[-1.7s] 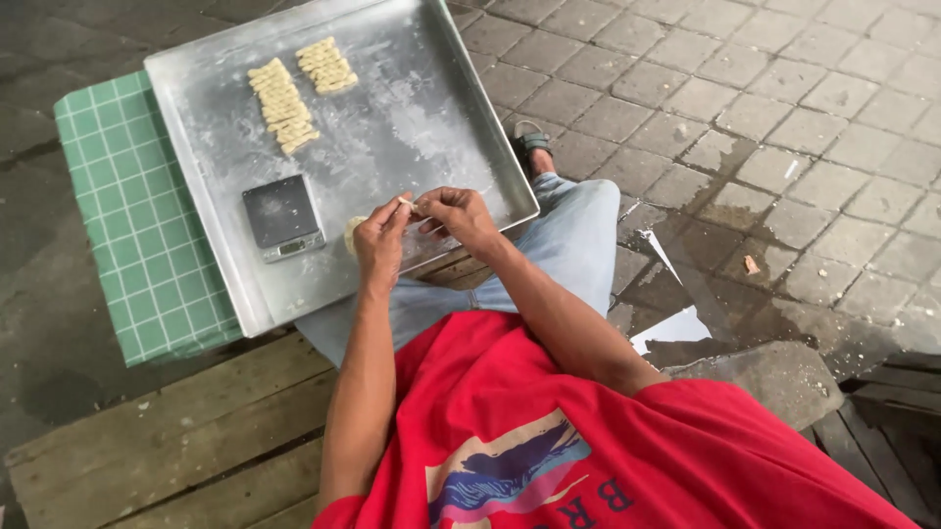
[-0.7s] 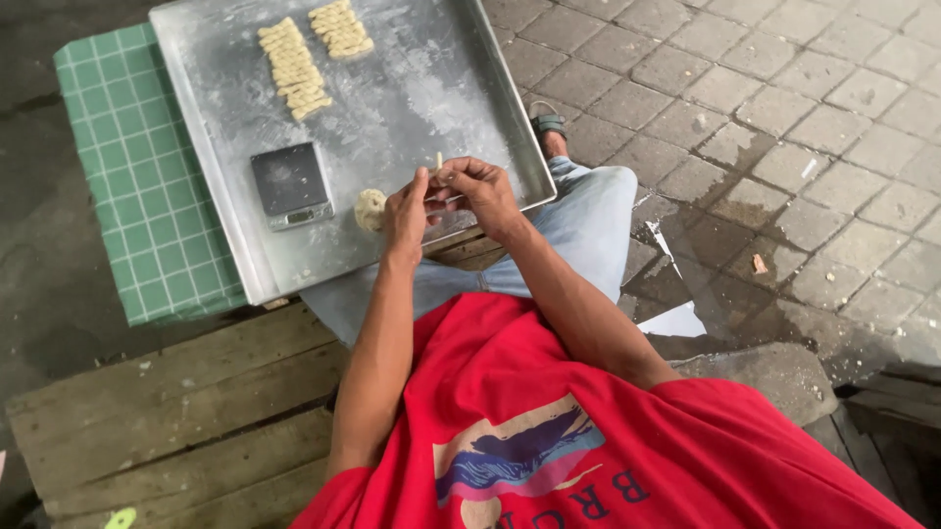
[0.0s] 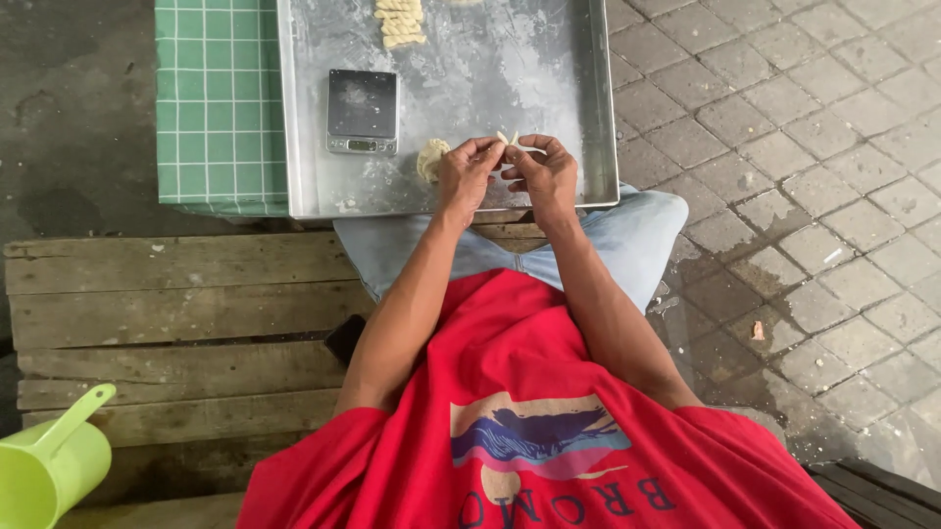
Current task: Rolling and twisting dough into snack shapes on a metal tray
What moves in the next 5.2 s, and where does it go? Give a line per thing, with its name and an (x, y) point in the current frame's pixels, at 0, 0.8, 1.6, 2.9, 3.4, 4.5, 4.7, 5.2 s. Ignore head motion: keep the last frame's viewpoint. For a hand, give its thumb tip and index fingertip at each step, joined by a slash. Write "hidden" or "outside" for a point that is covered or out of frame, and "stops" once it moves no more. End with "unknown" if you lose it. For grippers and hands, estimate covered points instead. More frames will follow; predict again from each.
twisted dough strand: (509, 143) (504, 141) (500, 143) (506, 152) (508, 148) (481, 40) (481, 16) (482, 17)
left hand: (504, 143)/(504, 142) (506, 142)/(504, 143) (501, 142)/(490, 134) (496, 146)/(493, 134) (493, 141)/(491, 134) (467, 26)/(463, 29) (466, 7)/(459, 10) (468, 20)/(458, 13)
right hand: (510, 147)/(519, 146) (509, 150)/(513, 141) (506, 152)/(508, 134) (520, 149)/(518, 149) (522, 153)/(522, 141) (491, 32)/(492, 25) (492, 7)/outside (503, 13)/outside

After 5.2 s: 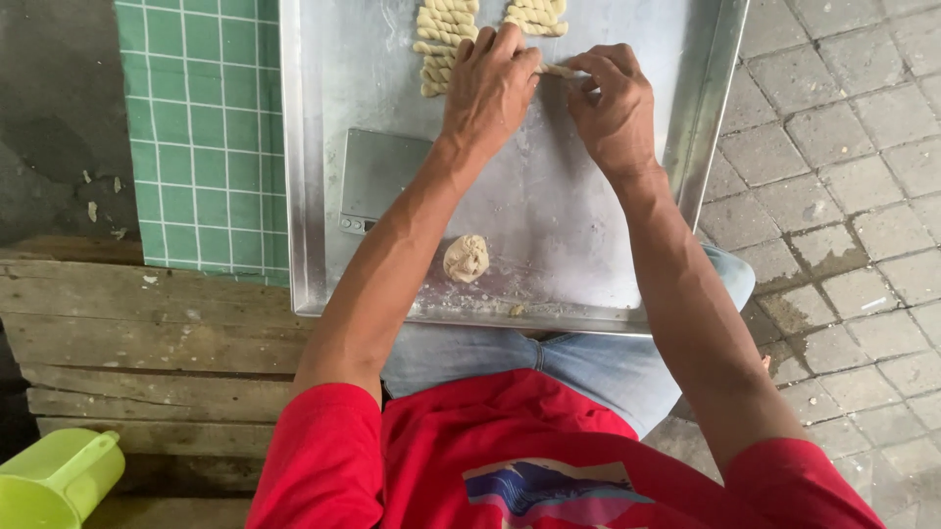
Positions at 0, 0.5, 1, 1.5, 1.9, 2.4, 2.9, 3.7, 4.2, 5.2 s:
round lump of dough: (466, 257) (466, 257) (466, 257) (467, 261) (467, 277) (463, 309) (455, 351) stops
small dough piece: hidden hidden hidden hidden hidden (498, 281) (397, 214) (495, 283) (496, 294) (500, 290)
left hand: (535, 77)/(523, 73) (534, 61)/(531, 65) (533, 93)/(538, 40) (473, 291)/(458, 244) (468, 295)/(471, 254) (476, 298)/(465, 258) (406, 219)/(398, 214) (487, 285)/(485, 270) (496, 293)/(494, 275) (496, 307)/(494, 285)
right hand: (582, 91)/(568, 64) (572, 71)/(565, 65) (582, 103)/(590, 47) (504, 266)/(514, 236) (471, 271)/(487, 256) (499, 289)/(501, 269) (503, 290)/(506, 272) (496, 294)/(497, 276) (486, 307)/(496, 287) (505, 288)/(504, 278)

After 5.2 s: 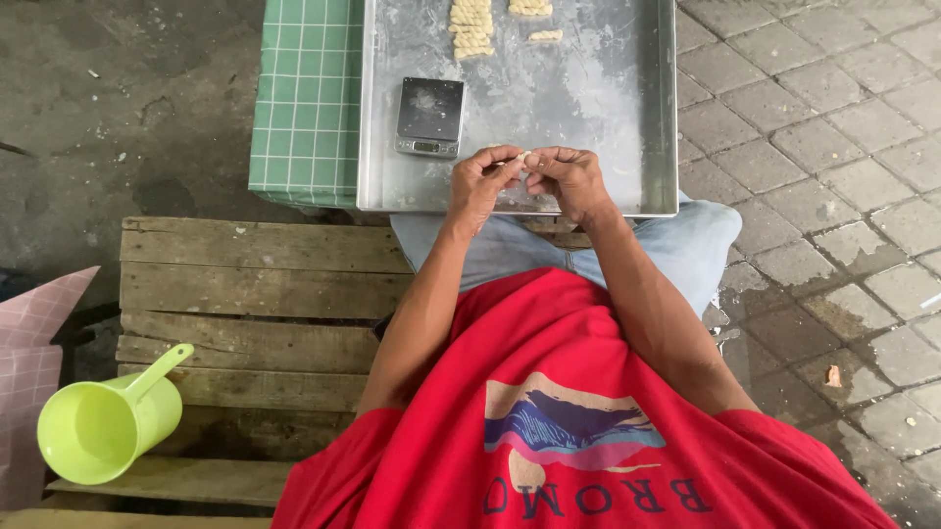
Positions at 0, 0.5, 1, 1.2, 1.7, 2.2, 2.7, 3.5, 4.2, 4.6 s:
small dough piece: (525, 157) (522, 155) (456, 106) (436, 105) (528, 155) (539, 167) (535, 165) (527, 168) (480, 133) (460, 121)
left hand: (522, 160)/(519, 149) (523, 158)/(520, 145) (452, 110)/(452, 101) (440, 108)/(433, 123) (526, 156)/(529, 150) (533, 164)/(536, 166) (527, 167)/(528, 161) (520, 163)/(519, 168) (494, 135)/(485, 123) (465, 125)/(460, 115)
right hand: (529, 159)/(528, 159) (530, 154)/(531, 156) (533, 151)/(529, 144) (538, 149)/(532, 145) (534, 154)/(533, 147) (539, 172)/(539, 151) (540, 174)/(538, 157) (529, 180)/(530, 160) (514, 186)/(534, 137) (539, 162)/(547, 144)

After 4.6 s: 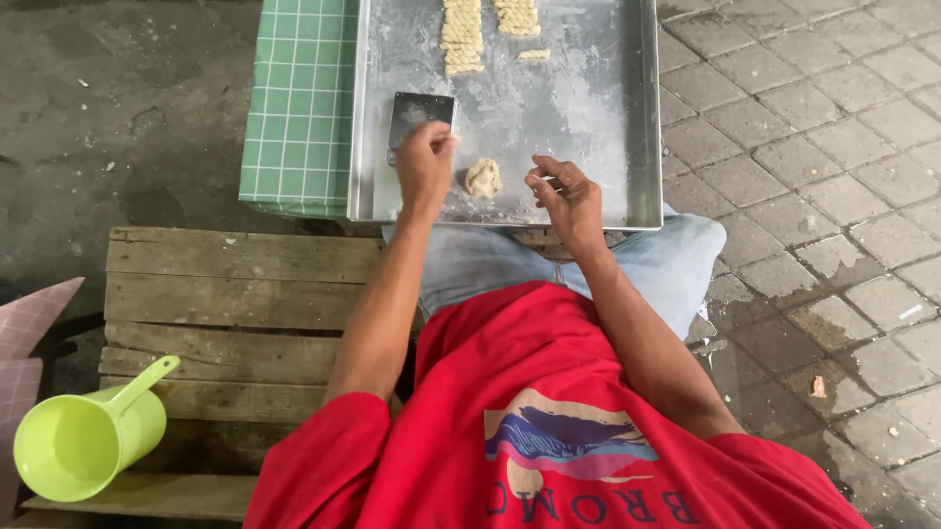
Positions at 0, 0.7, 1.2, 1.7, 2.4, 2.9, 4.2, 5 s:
small dough piece: (451, 137) (517, 203) (519, 206) hidden hidden hidden (600, 117) hidden
left hand: (457, 140)/(451, 131) (507, 194)/(512, 200) (507, 204)/(511, 210) (516, 199)/(521, 193) (529, 141)/(512, 106) (534, 169)/(507, 142) (615, 118)/(593, 88) (652, 86)/(632, 36)
right hand: (528, 178)/(536, 160) (511, 211)/(515, 187) (520, 214)/(521, 196) (498, 222)/(505, 196) (562, 161)/(561, 111) (534, 80)/(566, 42) (663, 75)/(651, 53) (654, 79)/(705, 72)

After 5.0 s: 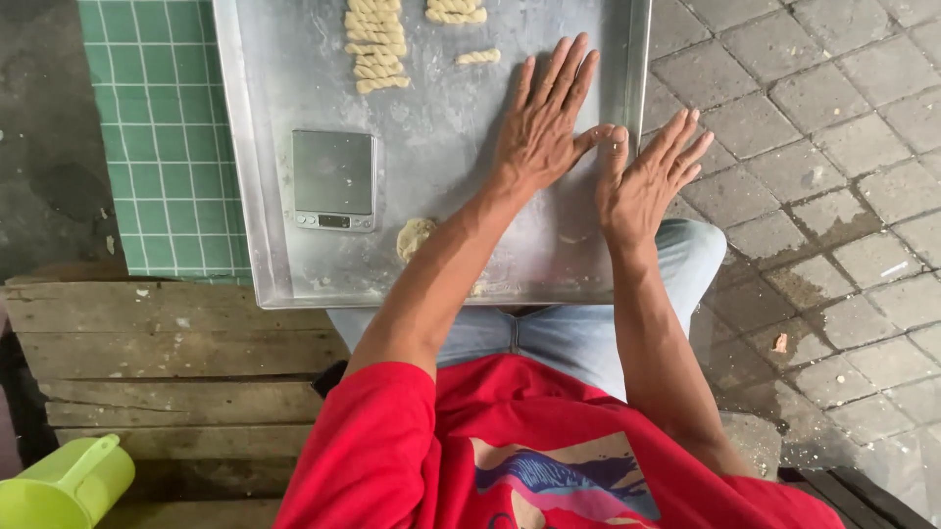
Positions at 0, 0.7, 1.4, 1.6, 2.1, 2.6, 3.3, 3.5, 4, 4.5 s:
small dough piece: hidden hidden hidden hidden hidden hidden (512, 143) (518, 142) (517, 162) hidden
left hand: (616, 128)/(595, 52) (619, 146)/(577, 68) (601, 212)/(570, 135) (596, 236)/(576, 163) (616, 111)/(584, 46) (533, 195)/(537, 139) (497, 150)/(499, 143) (500, 146)/(505, 99) (515, 201)/(505, 147) (509, 204)/(507, 151)
right hand: (617, 129)/(686, 113) (624, 148)/(667, 117) (629, 130)/(668, 118) (621, 128)/(661, 109) (626, 148)/(661, 119) (519, 182)/(541, 129) (520, 148)/(521, 144) (529, 150)/(524, 111) (505, 202)/(535, 144) (497, 211)/(512, 155)

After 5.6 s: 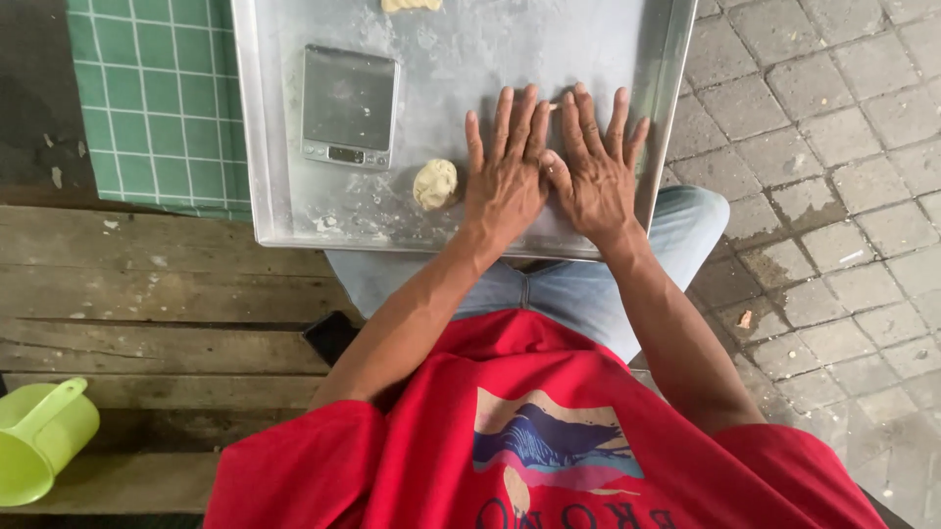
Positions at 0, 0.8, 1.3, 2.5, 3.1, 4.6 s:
small dough piece: (551, 106) (540, 141) (543, 152) (549, 179) (539, 175) (532, 158)
left hand: (555, 157)/(547, 100) (518, 197)/(515, 135) (539, 208)/(533, 150) (539, 196)/(548, 183) (547, 187)/(522, 161) (529, 164)/(528, 150)
right hand: (544, 158)/(570, 96) (549, 198)/(568, 140) (542, 216)/(561, 155) (558, 182)/(557, 179) (557, 194)/(555, 184) (538, 177)/(541, 165)

